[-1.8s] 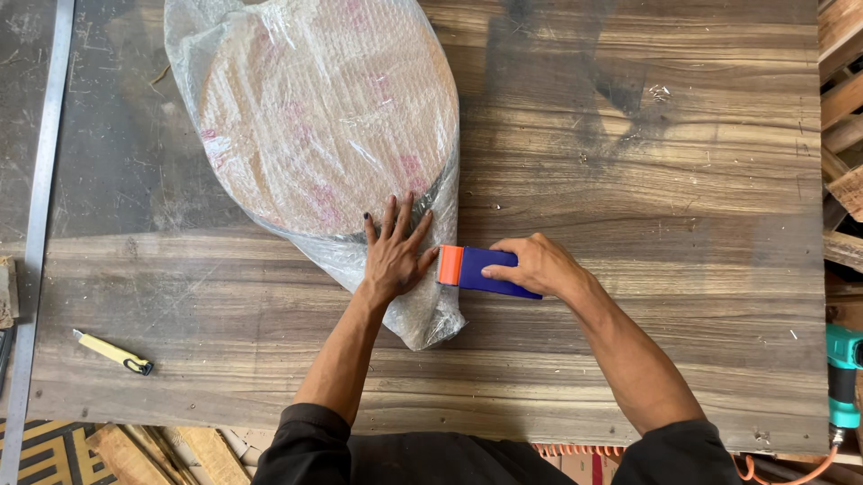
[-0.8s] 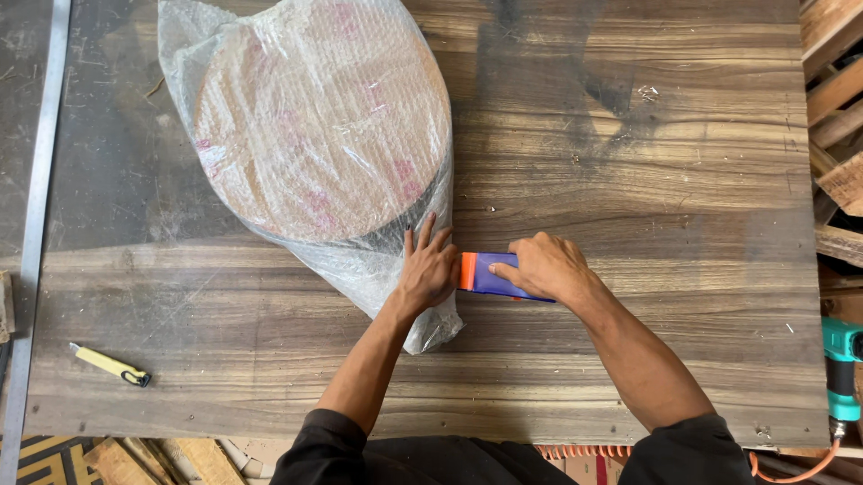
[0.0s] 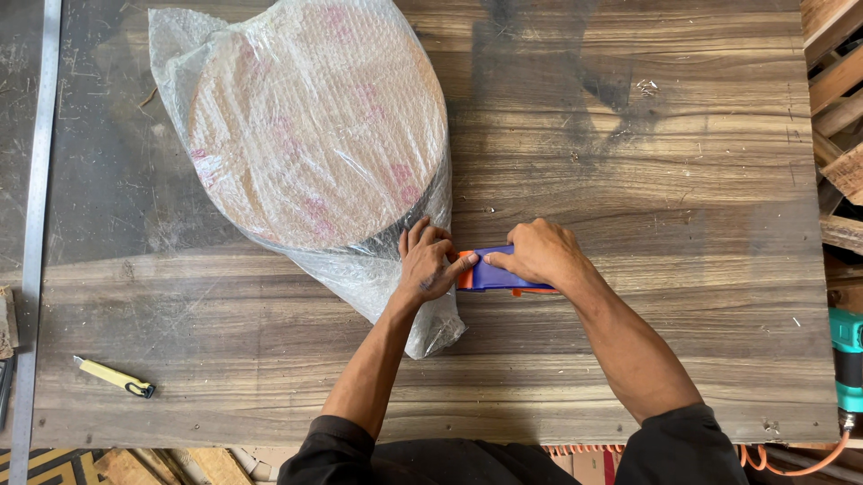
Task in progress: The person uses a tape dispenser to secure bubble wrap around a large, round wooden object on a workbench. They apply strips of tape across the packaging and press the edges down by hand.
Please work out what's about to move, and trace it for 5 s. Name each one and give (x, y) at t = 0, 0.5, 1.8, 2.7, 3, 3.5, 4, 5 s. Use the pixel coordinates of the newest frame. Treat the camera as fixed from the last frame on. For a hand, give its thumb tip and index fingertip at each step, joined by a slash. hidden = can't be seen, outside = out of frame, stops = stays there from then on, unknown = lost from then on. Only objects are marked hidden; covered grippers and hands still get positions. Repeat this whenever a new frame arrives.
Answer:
round wooden object in bubble wrap: (317, 131) (317, 131) (317, 131) (318, 134) (318, 135) (332, 135) stops
orange and blue tape dispenser: (507, 269) (550, 231) (546, 251) stops
left hand: (478, 257)/(453, 264) (470, 254)/(457, 265) (438, 257)/(423, 227) (421, 305)/(358, 307) (429, 306)/(368, 307) (455, 310)/(408, 305) (403, 283)/(362, 288) (395, 265)/(366, 238)
right hand: (490, 257)/(510, 254) (536, 242)/(558, 221) (416, 317)/(435, 266) (422, 321)/(438, 285) (428, 322)/(445, 289) (460, 325)/(503, 278) (459, 342)/(493, 281) (445, 338)/(484, 282)

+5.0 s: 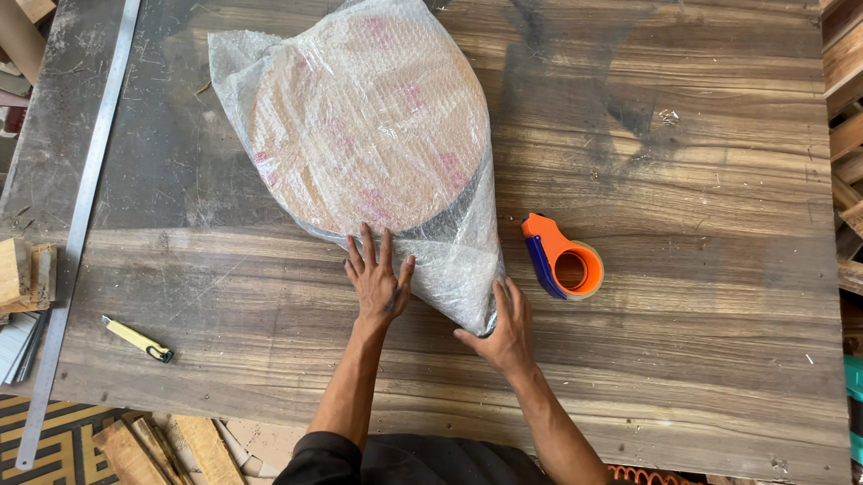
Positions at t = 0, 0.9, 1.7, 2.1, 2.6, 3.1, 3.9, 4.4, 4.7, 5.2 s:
round wooden object in bubble wrap: (369, 128) (366, 121) (334, 141) (388, 171) (383, 172) (365, 162) (354, 162) (351, 204) (354, 215) (347, 206)
left hand: (413, 258)/(387, 231) (390, 244)/(352, 223) (368, 258)/(323, 255) (341, 253)/(284, 254) (413, 276)/(419, 290) (377, 254)/(370, 278) (389, 244)/(368, 274) (298, 258)/(258, 269) (313, 279)/(268, 296) (352, 291)/(294, 305)
right hand: (454, 334)/(496, 284) (476, 302)/(504, 255) (382, 374)/(409, 316) (361, 382)/(351, 356) (483, 209)/(502, 212) (457, 231)/(459, 238) (466, 201)/(460, 216) (361, 338)/(357, 361) (373, 313)/(369, 311) (427, 246)/(460, 204)

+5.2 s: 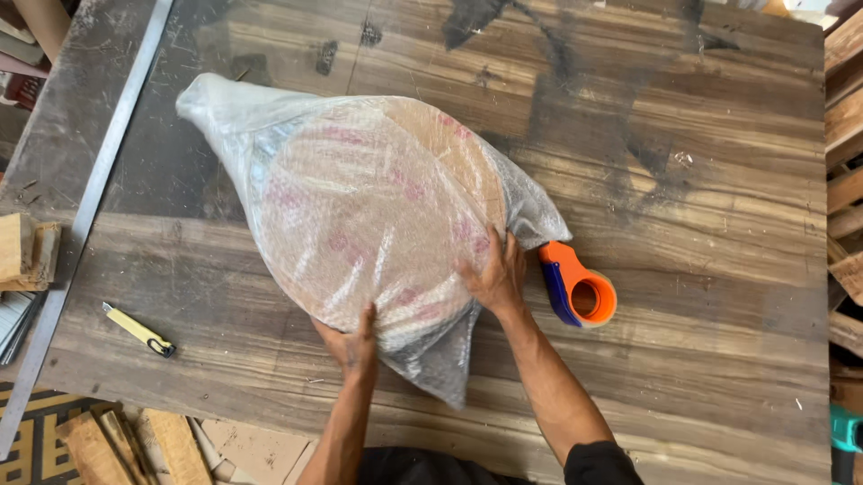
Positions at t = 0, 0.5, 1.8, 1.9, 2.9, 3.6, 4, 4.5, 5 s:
round wooden object in bubble wrap: (382, 216) (374, 190) (354, 226) stops
orange and blue tape dispenser: (577, 287) (577, 287) (560, 329) (557, 330) (554, 351) (590, 329) stops
left hand: (379, 301)/(316, 310) (326, 248)/(285, 236) (512, 285)/(510, 281) (510, 279)/(508, 273) (506, 273)/(513, 259) (465, 225)/(456, 201) (469, 249)/(462, 214) (456, 283)/(456, 241) (457, 320)/(446, 295)
right hand: (457, 263)/(491, 224) (415, 303)/(456, 252) (550, 357)/(555, 339) (547, 360)/(552, 344) (540, 378)/(544, 364) (559, 322)/(589, 312) (495, 246)/(507, 239) (469, 295)/(465, 278) (469, 323)/(475, 307)

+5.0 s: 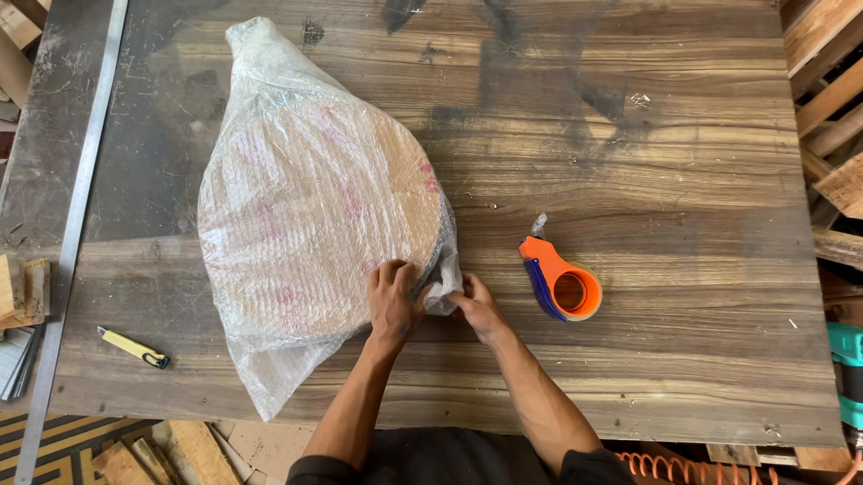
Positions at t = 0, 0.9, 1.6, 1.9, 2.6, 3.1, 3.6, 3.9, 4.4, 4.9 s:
left hand: (430, 291)/(416, 267) (413, 269)/(411, 223) (417, 262)/(414, 230) (424, 275)/(415, 239) (410, 295)/(404, 283) (427, 316)/(409, 298) (416, 291)/(403, 288) (404, 299)/(401, 294) (411, 295)/(406, 297) (416, 289)/(409, 292)
right hand: (444, 292)/(450, 277) (448, 276)/(459, 267) (434, 262)/(433, 258) (439, 263)/(444, 252) (426, 303)/(437, 293) (425, 300)/(433, 293) (420, 290)/(427, 272) (419, 306)/(424, 301) (434, 315)/(434, 304) (429, 304)/(428, 293)

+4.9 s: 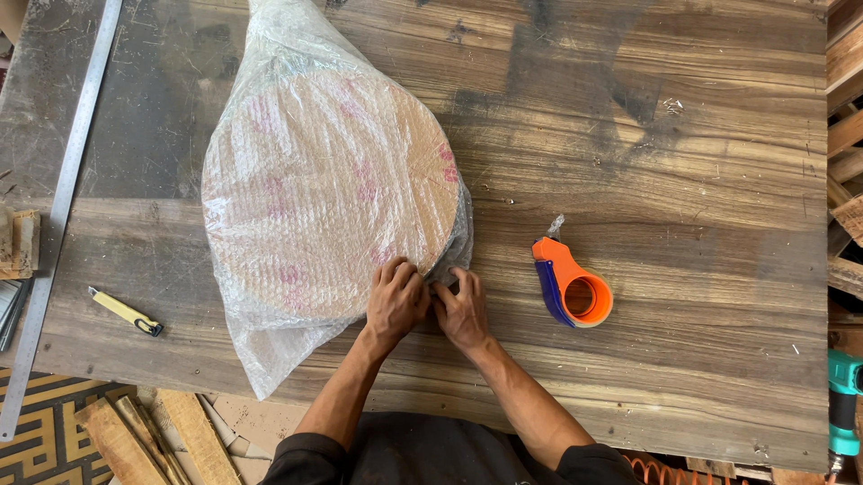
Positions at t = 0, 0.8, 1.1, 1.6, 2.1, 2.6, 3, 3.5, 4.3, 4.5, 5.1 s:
orange and blue tape dispenser: (572, 286) (572, 286) (572, 286) (565, 289) (500, 345) (447, 362) (435, 330) (421, 277) (442, 275) (473, 273) (495, 271)
left hand: (425, 283)/(418, 286) (428, 290)/(418, 288) (425, 281)/(417, 285) (424, 279)/(423, 274) (429, 282)/(420, 276) (427, 285)/(413, 282) (422, 289)/(413, 288) (401, 304)/(396, 257) (406, 300)/(396, 256) (422, 314)/(396, 257) (448, 341)/(446, 314)
right hand: (435, 298)/(435, 286) (428, 282)/(427, 282) (441, 256)/(450, 250) (547, 309)/(562, 289) (520, 356)/(505, 340) (461, 369)/(432, 367) (452, 331)/(421, 343) (443, 296)/(436, 325) (437, 326)/(448, 279) (488, 299)/(492, 275) (537, 253)/(524, 255)

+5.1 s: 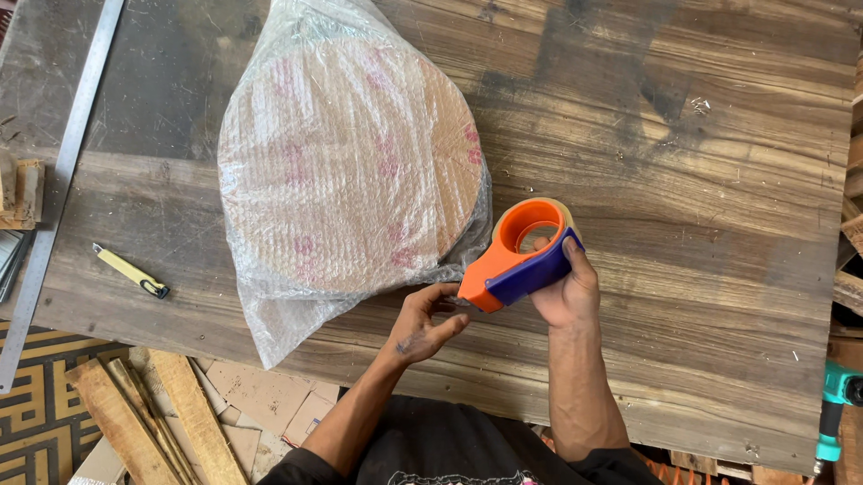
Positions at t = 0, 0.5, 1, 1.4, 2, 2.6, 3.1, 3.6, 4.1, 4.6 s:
orange and blue tape dispenser: (523, 255) (534, 252) (596, 243) (536, 262) (546, 225) (470, 247) (476, 225) (494, 269) (484, 250) (444, 177)
left hand: (470, 321)/(469, 295) (468, 293)/(464, 309) (445, 326)/(441, 315) (473, 301)/(476, 272) (443, 332)/(448, 338) (436, 281)/(440, 293) (429, 289)/(423, 275) (426, 274)/(431, 275) (429, 266)/(432, 266) (433, 274)/(424, 268)
right hand: (567, 239)/(553, 241) (575, 223)/(565, 235) (656, 225)/(627, 212) (590, 237)/(568, 244) (582, 209)/(575, 199) (455, 298)/(465, 261) (468, 251)/(473, 225) (492, 315)/(501, 270) (480, 295)/(488, 255) (419, 166)/(434, 157)

